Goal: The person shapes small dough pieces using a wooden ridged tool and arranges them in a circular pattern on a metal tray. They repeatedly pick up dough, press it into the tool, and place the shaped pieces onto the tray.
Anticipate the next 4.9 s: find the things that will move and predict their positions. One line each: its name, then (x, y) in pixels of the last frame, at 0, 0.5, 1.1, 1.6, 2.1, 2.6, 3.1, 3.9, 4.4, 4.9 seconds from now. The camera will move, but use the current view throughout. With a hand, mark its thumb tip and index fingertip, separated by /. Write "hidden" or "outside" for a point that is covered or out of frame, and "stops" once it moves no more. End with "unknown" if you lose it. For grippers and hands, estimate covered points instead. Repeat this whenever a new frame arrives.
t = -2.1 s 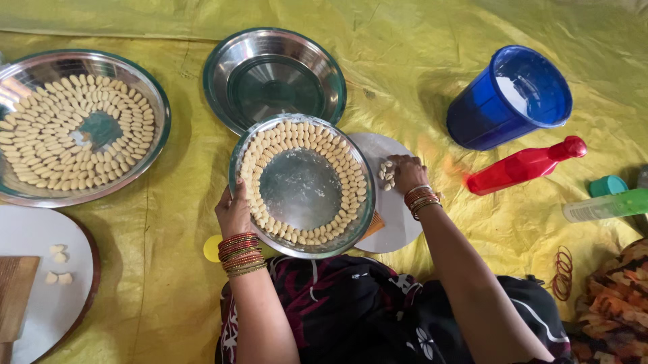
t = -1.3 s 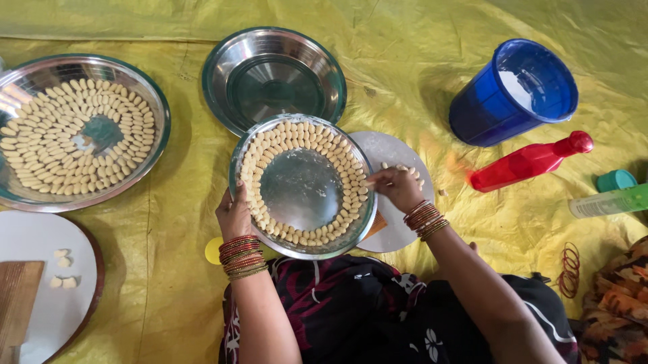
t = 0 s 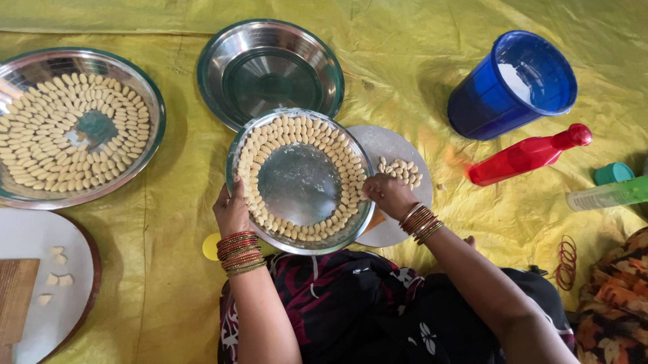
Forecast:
small shaped dough piece: hidden hidden hidden hidden hidden hidden hidden (368, 187) (353, 209) (358, 207)
right hand: (367, 190)/(365, 190) (384, 161)/(382, 157) (374, 193)/(370, 185) (365, 206)/(363, 198) (366, 203)/(363, 197) (382, 173)/(381, 163) (383, 171)/(382, 164) (373, 187)/(372, 183) (361, 209)/(357, 206) (376, 202)/(364, 207)

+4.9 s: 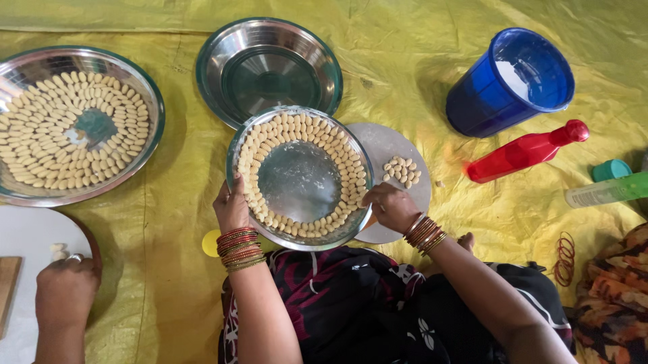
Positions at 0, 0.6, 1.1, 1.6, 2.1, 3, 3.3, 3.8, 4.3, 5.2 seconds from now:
small shaped dough piece: hidden hidden (383, 167) (354, 208) (357, 211) hidden hidden hidden hidden hidden
small shaped dough piece: hidden hidden hidden hidden hidden hidden hidden hidden (364, 176) (350, 217)
right hand: (377, 198)/(364, 204) (390, 171)/(384, 164) (386, 167)/(386, 162) (361, 212)/(358, 206) (367, 214)/(360, 211) (396, 161)/(392, 157) (395, 165)/(389, 161) (394, 166)/(389, 161) (373, 178)/(369, 173) (358, 219)/(353, 214)

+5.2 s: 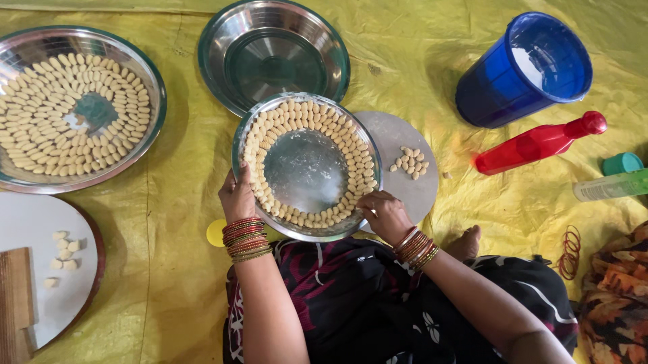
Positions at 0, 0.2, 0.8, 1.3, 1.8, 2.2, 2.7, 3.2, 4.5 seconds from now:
small shaped dough piece: hidden hidden hidden (383, 167) (354, 210) (358, 207) hidden hidden hidden
right hand: (364, 209)/(359, 204) (367, 210)/(361, 205) (398, 173)/(389, 170) (384, 174)/(382, 168) (356, 210)/(358, 206) (361, 208)/(362, 206) (395, 171)/(392, 166) (392, 166)/(389, 162) (400, 174)/(395, 168)

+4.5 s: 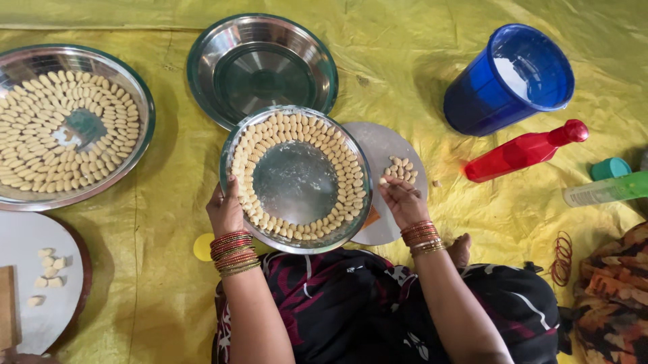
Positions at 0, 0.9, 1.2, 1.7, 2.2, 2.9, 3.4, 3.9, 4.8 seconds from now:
small steel tray with rings of dough pieces: (296, 179) (306, 177) (310, 174) (294, 150) (296, 147) stops
small shaped dough piece: (383, 182) (388, 201) (393, 199) hidden hidden hidden hidden hidden hidden
left hand: (234, 177)/(234, 170) (246, 173)/(249, 175) (247, 170)/(250, 169) (231, 168)/(233, 166) (241, 165)/(242, 165) (247, 164)/(247, 164) (247, 163)/(253, 164) (248, 163)/(250, 163) (247, 163)/(247, 163)
right hand: (393, 185)/(388, 179) (392, 198)/(387, 201) (395, 199)/(390, 198) (399, 165)/(399, 157) (394, 159)/(391, 154) (372, 162)/(369, 160) (364, 169)/(363, 168) (361, 173)/(360, 173) (409, 158)/(407, 155)

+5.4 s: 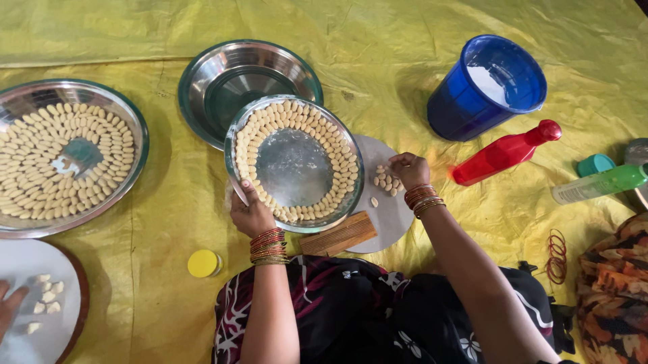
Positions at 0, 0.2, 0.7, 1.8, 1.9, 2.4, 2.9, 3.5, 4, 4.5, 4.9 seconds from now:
small shaped dough piece: (390, 165) (369, 174) (353, 194) hidden hidden hidden hidden hidden hidden hidden hidden
small shaped dough piece: hidden hidden hidden hidden (399, 171) (397, 171) (347, 200) hidden hidden hidden hidden
small shaped dough piece: hidden hidden hidden hidden hidden hidden hidden hidden (400, 182) (343, 203) (343, 203)
right hand: (392, 165)/(390, 162) (380, 170)/(377, 168) (355, 190)/(356, 189) (399, 167)/(395, 162) (404, 170)/(401, 166) (398, 172)/(398, 168) (353, 197)/(351, 196) (384, 182)/(384, 180) (401, 179)/(404, 176) (347, 205)/(345, 201) (346, 203)/(345, 201)

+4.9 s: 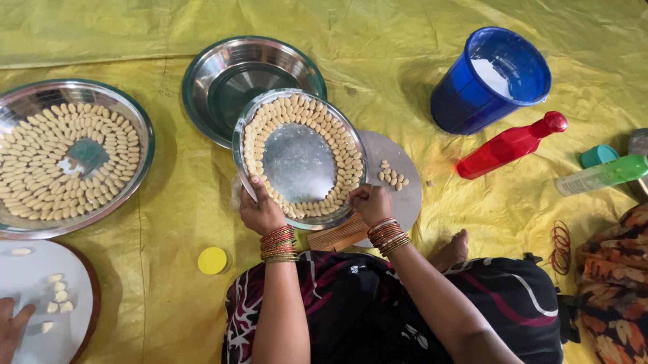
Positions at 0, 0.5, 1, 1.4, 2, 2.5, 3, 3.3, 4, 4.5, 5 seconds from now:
small shaped dough piece: hidden hidden hidden (404, 188) (347, 201) (347, 204) hidden hidden hidden hidden hidden
small shaped dough piece: hidden hidden hidden hidden hidden hidden hidden (401, 181) (354, 203) (346, 208) hidden
right hand: (354, 198)/(353, 197) (355, 201)/(355, 199) (410, 183)/(409, 177) (411, 188)/(410, 186) (349, 205)/(348, 200) (350, 206)/(349, 201) (378, 193)/(376, 190) (407, 182)/(405, 175) (359, 206)/(357, 203) (350, 209)/(348, 205) (379, 193)/(378, 189)

